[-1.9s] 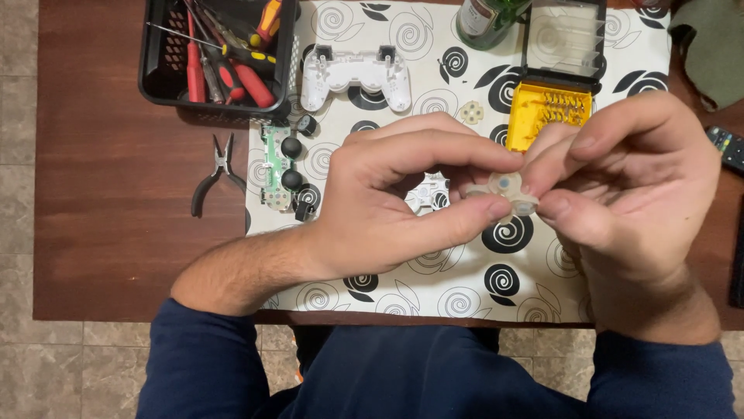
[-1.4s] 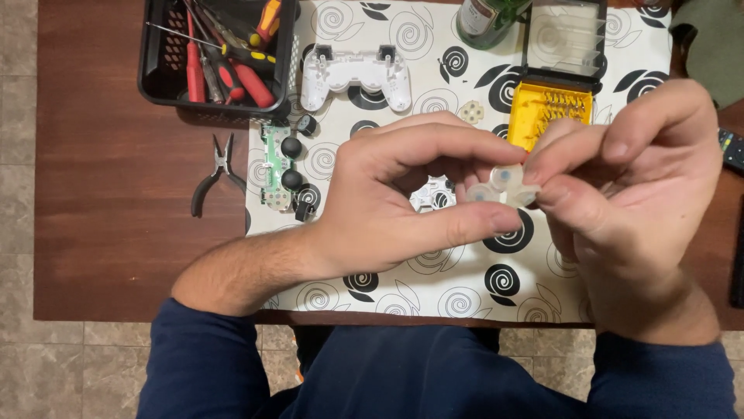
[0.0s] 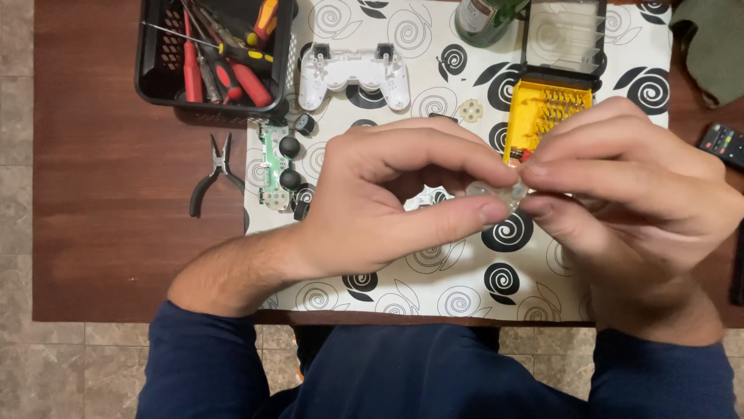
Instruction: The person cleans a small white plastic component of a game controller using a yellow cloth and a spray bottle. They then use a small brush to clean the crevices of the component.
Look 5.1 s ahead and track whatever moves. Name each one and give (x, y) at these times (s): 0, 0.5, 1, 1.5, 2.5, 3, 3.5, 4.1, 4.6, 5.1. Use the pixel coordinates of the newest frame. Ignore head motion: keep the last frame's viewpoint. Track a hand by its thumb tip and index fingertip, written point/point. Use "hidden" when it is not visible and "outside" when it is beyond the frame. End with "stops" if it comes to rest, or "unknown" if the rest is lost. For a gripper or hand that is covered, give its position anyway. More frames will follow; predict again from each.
translucent rubber button pad: (502, 194) (506, 201) (513, 213) (521, 196) (528, 164) (466, 183) (472, 204) (473, 193) (472, 186) (467, 179)
thin black paintbrush: hidden hidden hidden (594, 256) (593, 241) (688, 235) (651, 254) (643, 249) (691, 275) (678, 268)
left hand: (500, 210)/(507, 175) (494, 208)/(489, 163) (497, 210)/(503, 189) (520, 215)/(536, 179) (515, 193)/(537, 149) (458, 208)/(473, 147) (455, 219)/(497, 172) (466, 201)/(488, 154) (464, 195)/(482, 155) (464, 187)/(480, 148)
right hand: (520, 203)/(529, 171) (511, 211)/(522, 177) (523, 211)/(543, 172) (577, 142)/(587, 130) (570, 223)/(538, 206) (701, 232)/(671, 189) (644, 266)/(587, 234) (622, 245)/(572, 226) (584, 227)/(551, 216) (574, 220)/(543, 207)

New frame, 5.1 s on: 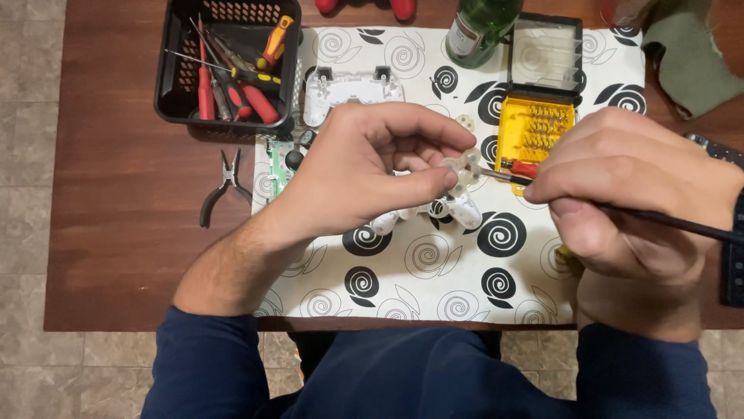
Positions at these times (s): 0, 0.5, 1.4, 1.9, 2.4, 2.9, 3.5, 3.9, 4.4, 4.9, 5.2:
translucent rubber button pad: (460, 171) (459, 167) (461, 163) (459, 162) (456, 158) (458, 160) (446, 147) (452, 143) (453, 152) (449, 149) (428, 137)
thin black paintbrush: (622, 208) (621, 209) (627, 198) (629, 212) (629, 209) (645, 215) (629, 208) (622, 200) (621, 190) (616, 197) (576, 172)
left hand: (457, 178)/(470, 143) (455, 174)/(468, 139) (451, 166)/(465, 136) (450, 167)/(464, 132) (447, 164)/(463, 133) (450, 164)/(463, 134) (435, 136)/(464, 120) (448, 146)/(459, 117) (452, 156)/(465, 128) (452, 153)/(462, 127) (430, 138)/(434, 118)
right hand: (552, 196)/(526, 190) (552, 177)/(526, 185) (584, 197)/(550, 176) (577, 209)/(540, 186) (571, 173)/(537, 173) (575, 176)/(540, 173) (566, 165)/(538, 162) (558, 158)/(532, 163) (559, 157)/(532, 162) (532, 157)/(509, 164) (490, 137)/(467, 140)

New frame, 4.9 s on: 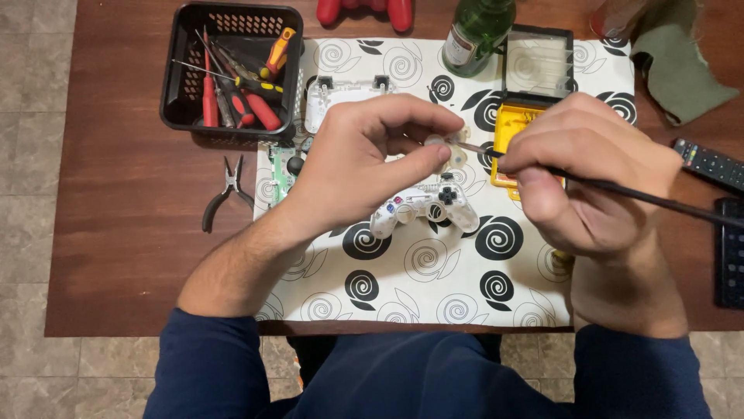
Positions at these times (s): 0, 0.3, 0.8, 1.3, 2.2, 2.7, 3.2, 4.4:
translucent rubber button pad: (446, 149) (426, 138) (398, 179) (395, 180) (396, 178) (397, 179) (398, 178) (407, 179)
thin black paintbrush: (599, 184) (561, 162) (486, 187) (486, 205) (483, 203) (492, 206) (485, 210) (497, 208)
left hand: (449, 152)/(458, 128) (428, 140)/(432, 120) (401, 180)/(398, 161) (402, 181)/(398, 163) (400, 179)/(394, 165) (399, 180)/(391, 166) (399, 181)/(391, 169) (403, 192)/(402, 166)
right hand: (524, 154)/(503, 162) (485, 137)/(463, 140) (446, 178)/(434, 180) (443, 186)/(430, 188) (440, 188)/(428, 191) (445, 186)/(434, 189) (441, 191)/(430, 195) (448, 191)/(436, 193)

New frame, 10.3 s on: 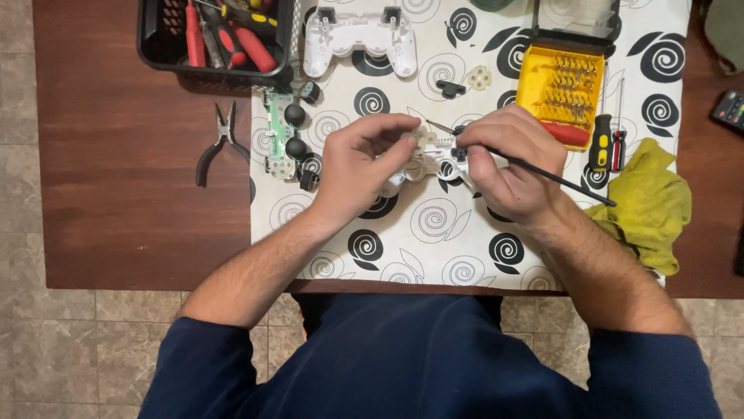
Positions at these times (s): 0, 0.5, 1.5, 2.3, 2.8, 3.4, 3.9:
thin black paintbrush: (520, 163) (537, 166) (514, 166) (510, 172) stops
left hand: (413, 142)/(414, 122) (416, 143)/(412, 117) (412, 141)/(414, 118) (413, 143)/(417, 122) (413, 141)/(409, 116) (406, 133)/(401, 111) (406, 132)/(403, 113)
right hand: (470, 139)/(456, 144) (479, 145)/(465, 145) (464, 146)/(449, 150) stops

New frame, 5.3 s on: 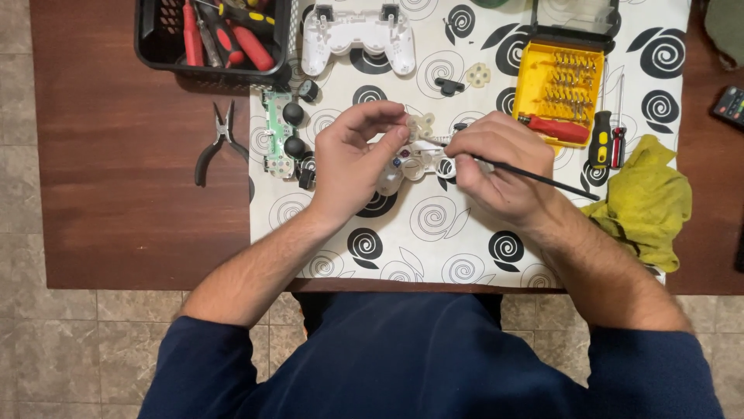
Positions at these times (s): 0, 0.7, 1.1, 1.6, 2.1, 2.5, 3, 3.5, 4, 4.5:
translucent rubber button pad: (418, 126) (420, 128) (420, 127) (420, 133) (418, 128) (432, 149) (423, 132) stops
thin black paintbrush: (507, 168) (504, 171) (504, 167) (498, 173) (518, 141) (475, 165) (528, 162) (530, 163) (520, 163) (521, 168)
left hand: (401, 128)/(397, 107) (402, 131)/(399, 107) (402, 131)/(399, 108) (401, 130)/(398, 108) (398, 128)/(396, 113) (429, 162)/(419, 116) (425, 149)/(412, 107) (412, 140)/(402, 110) (410, 137)/(401, 111) (406, 134)/(403, 112)
right hand: (455, 150)/(444, 157) (452, 152)/(442, 160) (456, 147)/(443, 151) (449, 153)/(438, 158) (463, 124)/(456, 113) (443, 144)/(443, 148) (478, 138)/(473, 128) (465, 140)/(456, 147) (459, 142)/(451, 150) (458, 147)/(448, 156)

